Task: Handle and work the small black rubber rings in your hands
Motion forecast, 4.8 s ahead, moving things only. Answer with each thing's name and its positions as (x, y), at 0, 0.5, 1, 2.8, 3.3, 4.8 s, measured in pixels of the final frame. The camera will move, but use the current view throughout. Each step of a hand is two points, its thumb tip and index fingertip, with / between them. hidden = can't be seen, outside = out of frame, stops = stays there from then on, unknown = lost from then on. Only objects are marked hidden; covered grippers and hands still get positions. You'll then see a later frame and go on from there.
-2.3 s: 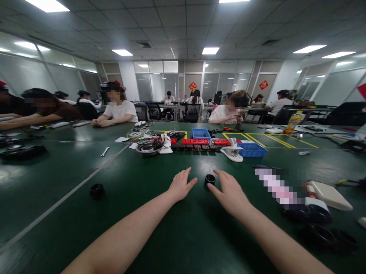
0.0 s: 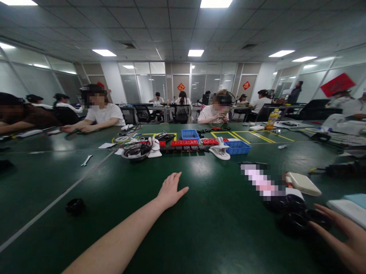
black rubber ring: (75, 206) (75, 206) (75, 206) hidden (192, 175) (189, 202)

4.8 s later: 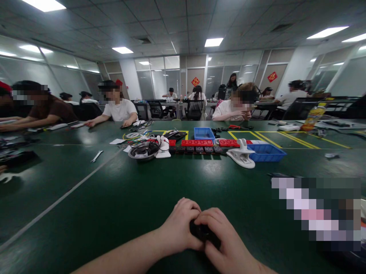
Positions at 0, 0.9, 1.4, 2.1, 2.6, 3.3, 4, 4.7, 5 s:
black rubber ring: (201, 230) (206, 235) (205, 242) (198, 244) (202, 238) (196, 238) (207, 248) (203, 232) (196, 234)
left hand: (204, 247)/(202, 228) (209, 260)/(208, 219) (210, 259)/(204, 236) outside/(218, 235) (209, 263)/(204, 239) (203, 264)/(204, 243) outside/(214, 229) (207, 249)/(205, 229) (203, 252)/(204, 235)
right hand: (212, 243)/(197, 232) (200, 249)/(201, 218) (203, 246)/(196, 239) (214, 267)/outside (200, 246)/(201, 241) (210, 255)/(196, 266) (200, 261)/(201, 239) (200, 231)/(204, 229) (212, 249)/(202, 259)

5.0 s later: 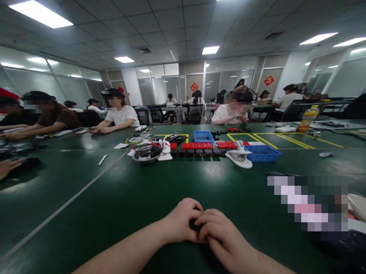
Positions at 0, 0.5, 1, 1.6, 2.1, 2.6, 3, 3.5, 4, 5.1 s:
black rubber ring: (197, 225) (203, 231) (206, 228) (198, 230) (207, 229) (207, 230) (204, 234) (199, 235) (205, 224) (200, 233)
left hand: (204, 243)/(204, 228) (206, 252)/(211, 216) (215, 251)/(207, 221) (205, 247)/(205, 235) (210, 255)/(211, 213) (212, 249)/(205, 225) (207, 253)/(206, 231) (205, 257)/(210, 229) (213, 248)/(206, 220) (207, 252)/(212, 222)
right hand: (211, 236)/(202, 244) (211, 240)/(200, 230) (203, 225)/(205, 221) (211, 244)/(208, 263) (205, 236)/(201, 217) (202, 230)/(206, 227) (205, 235)/(201, 232) (211, 250)/(196, 244) (199, 226)/(204, 221) (211, 245)/(206, 248)

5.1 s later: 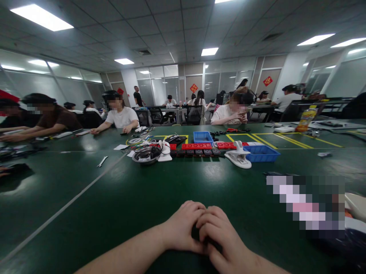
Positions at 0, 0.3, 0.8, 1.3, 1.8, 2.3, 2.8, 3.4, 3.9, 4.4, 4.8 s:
left hand: (207, 252)/(211, 221) (210, 253)/(209, 218) (207, 248)/(207, 230) (205, 253)/(207, 233) (213, 268)/(211, 217) (213, 256)/(207, 226) (206, 251)/(210, 230) (211, 256)/(208, 222) (209, 252)/(208, 230) (202, 258)/(203, 239) (204, 260)/(211, 229)
right hand: (210, 244)/(205, 247) (196, 239)/(197, 221) (202, 230)/(199, 229) (211, 250)/(206, 270) (202, 237)/(201, 222) (201, 231)/(203, 228) (209, 248)/(204, 265) (205, 235)/(201, 223) (202, 231)/(203, 230) (208, 245)/(196, 250) (212, 247)/(196, 243)

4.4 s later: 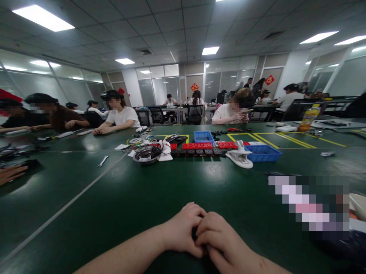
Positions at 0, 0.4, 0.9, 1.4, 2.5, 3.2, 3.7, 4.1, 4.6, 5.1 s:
black rubber ring: (197, 233) (200, 236) (205, 226) (198, 227) (200, 186) (194, 192) (201, 189) (201, 189) (195, 192) (198, 192)
left hand: (203, 259)/(204, 240) (205, 261)/(213, 229) (209, 244)/(207, 225) (205, 247)/(206, 231) (200, 192)/(198, 189) (200, 200)/(200, 193) (205, 202)/(199, 185) (204, 199)/(199, 189) (200, 201)/(201, 191) (202, 203)/(202, 187)
right hand: (210, 246)/(197, 251) (213, 248)/(197, 244) (203, 228)/(205, 223) (213, 239)/(206, 250) (197, 185)/(197, 181) (202, 192)/(196, 197) (197, 184)/(202, 182) (198, 184)/(202, 186) (200, 191)/(197, 194) (202, 192)/(196, 190)

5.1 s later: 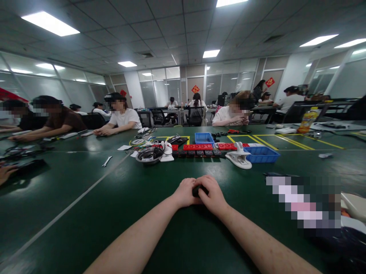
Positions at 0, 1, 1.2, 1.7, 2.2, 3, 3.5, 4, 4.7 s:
left hand: (202, 201)/(202, 187) (203, 197)/(200, 189) (203, 198)/(200, 190) (200, 201)/(199, 195) (203, 201)/(201, 188) (200, 200)/(201, 192) (201, 202)/(204, 186) (203, 199)/(201, 190) (196, 198)/(199, 192)
right hand: (202, 190)/(196, 189) (198, 184)/(200, 185) (198, 186)/(198, 185) (201, 193)/(198, 199) (198, 184)/(199, 182) (201, 191)/(196, 193) (201, 191)/(195, 186) (200, 182)/(202, 182) (201, 193)/(197, 200)

